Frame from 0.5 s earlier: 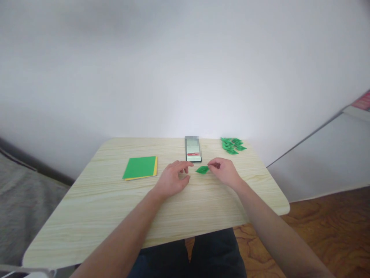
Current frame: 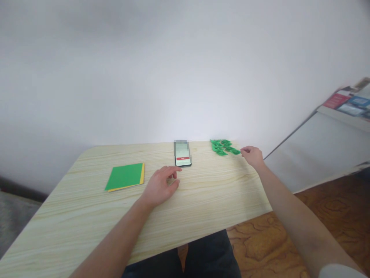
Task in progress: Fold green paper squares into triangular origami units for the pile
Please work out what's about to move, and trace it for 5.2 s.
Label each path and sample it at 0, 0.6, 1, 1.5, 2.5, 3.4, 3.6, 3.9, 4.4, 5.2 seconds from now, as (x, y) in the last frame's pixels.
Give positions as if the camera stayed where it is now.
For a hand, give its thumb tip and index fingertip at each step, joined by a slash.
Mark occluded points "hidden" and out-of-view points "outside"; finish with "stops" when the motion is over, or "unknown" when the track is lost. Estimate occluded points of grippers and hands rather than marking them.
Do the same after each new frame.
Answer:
green paper square: (125, 176) (125, 176) (125, 176) (125, 176) (125, 176) (125, 176) (124, 177) (123, 178) (124, 178) (178, 202)
left hand: (177, 180)/(181, 172) (177, 180)/(181, 173) (177, 179)/(181, 173) (178, 179)/(180, 176) (177, 179)/(180, 176) (121, 173)/(117, 162) (123, 175)/(122, 166) (122, 175)/(122, 167) (117, 174)/(119, 173) (166, 205)/(170, 204)
right hand: (243, 151)/(241, 151) (239, 151)/(237, 151) (238, 153)/(237, 152) (239, 153)/(238, 152) (233, 145)/(234, 143) (178, 173)/(174, 171) (142, 185)/(139, 182) (140, 185)/(138, 184) (140, 185)/(137, 185) (191, 201)/(185, 196)

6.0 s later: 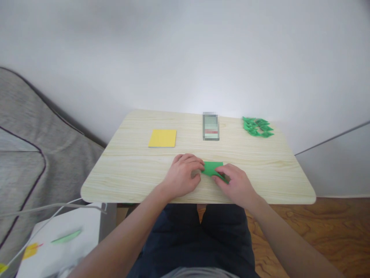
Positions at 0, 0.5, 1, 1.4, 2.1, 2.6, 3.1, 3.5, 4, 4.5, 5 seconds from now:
left hand: (197, 175)/(206, 172) (197, 176)/(205, 173) (196, 177)/(204, 173) (197, 173)/(205, 164) (201, 179)/(209, 171) (201, 179)/(209, 171) (201, 179)/(209, 171) (201, 179)/(209, 171) (202, 178)/(210, 171) (203, 179)/(211, 172) (204, 176)/(209, 168)
right hand: (217, 178)/(215, 175) (217, 166)/(218, 165) (215, 164)/(217, 166) (214, 164)/(216, 165) (214, 164)/(217, 165) (214, 163)/(217, 165) (220, 163)/(222, 166) (220, 163)/(222, 166) (221, 161)/(226, 156) (219, 169)/(226, 157) (228, 168)/(225, 160)

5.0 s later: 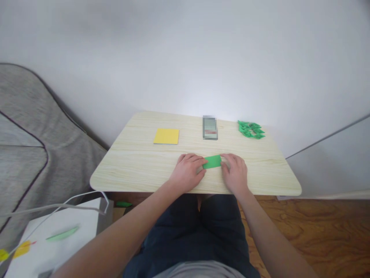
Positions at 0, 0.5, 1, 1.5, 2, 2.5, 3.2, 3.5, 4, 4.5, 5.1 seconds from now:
green paper square: (212, 161) (212, 161) (209, 163) (209, 168) (205, 174) (207, 179) (208, 177) (206, 176) (208, 169) (205, 178) (206, 172)
left hand: (204, 169)/(208, 162) (207, 169)/(208, 169) (207, 184)/(210, 175) (210, 193)/(212, 177) (204, 192)/(211, 188) (206, 192)/(212, 189) (204, 181)/(204, 182) (205, 179)/(201, 181) (202, 179)/(204, 167) (194, 176)/(204, 175) (202, 179)/(203, 181)
right hand: (225, 163)/(222, 156) (220, 163)/(218, 160) (219, 161)/(215, 159) (210, 173)/(211, 163) (214, 186)/(210, 178) (214, 193)/(209, 184) (215, 185)/(212, 182) (213, 178)/(213, 179) (214, 176)/(212, 176) (211, 184)/(209, 179) (208, 184)/(207, 181)

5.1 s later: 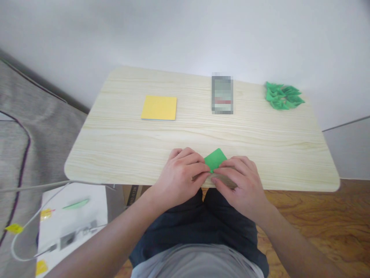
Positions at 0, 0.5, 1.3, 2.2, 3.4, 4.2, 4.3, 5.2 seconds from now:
green paper square: (214, 161) (213, 161) (226, 164) (228, 157) (226, 172) (222, 185) (221, 185) (223, 174)
left hand: (209, 172)/(210, 174) (204, 170)/(206, 171) (216, 166)/(216, 169) (215, 166)/(214, 166) (223, 164)/(226, 161) (222, 162)/(222, 172) (224, 164)/(223, 172) (231, 166)/(222, 157)
right hand: (216, 178)/(215, 174) (218, 173)/(215, 170) (233, 165)/(233, 161) (236, 161)/(237, 153) (235, 166)/(237, 159) (233, 173)/(235, 160) (234, 173)/(236, 163) (237, 166)/(238, 165)

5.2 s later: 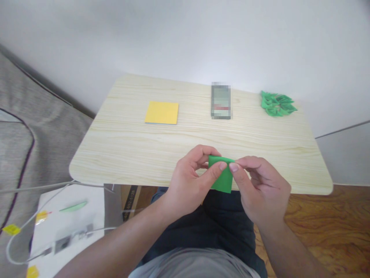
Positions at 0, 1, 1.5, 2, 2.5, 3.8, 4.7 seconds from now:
green paper square: (221, 174) (224, 178) (228, 174) (230, 166) (226, 155) (221, 163) (221, 160)
left hand: (228, 166)/(220, 158) (220, 157)/(220, 165) (225, 162)/(224, 172) (227, 167)/(228, 172) (212, 157)/(218, 156) (219, 175)/(219, 171) (216, 167)/(217, 161)
right hand: (233, 166)/(235, 165) (236, 165)/(238, 166) (239, 162)/(241, 162) (243, 155)/(244, 156) (235, 159)/(234, 159) (228, 173)/(226, 173) (229, 159)/(229, 160)

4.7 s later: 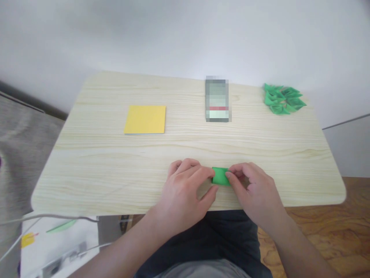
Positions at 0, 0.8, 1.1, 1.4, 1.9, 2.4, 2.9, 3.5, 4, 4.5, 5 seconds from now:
green paper square: (220, 176) (219, 176) (220, 175) (220, 175) (220, 175) (220, 174) (220, 173) (220, 157) hidden hidden hidden
left hand: (215, 186)/(215, 180) (217, 183)/(223, 180) (218, 180)/(222, 177) (218, 179)/(222, 176) (218, 179)/(221, 176) (218, 180)/(220, 177) (216, 180)/(218, 179) (218, 171)/(218, 139) unknown
right hand: (229, 174)/(230, 175) (226, 175)/(227, 177) (226, 172)/(226, 174) (225, 172)/(227, 171) (230, 174)/(231, 173) (230, 170)/(229, 171) (228, 181)/(227, 177) (233, 169)/(230, 165) unknown

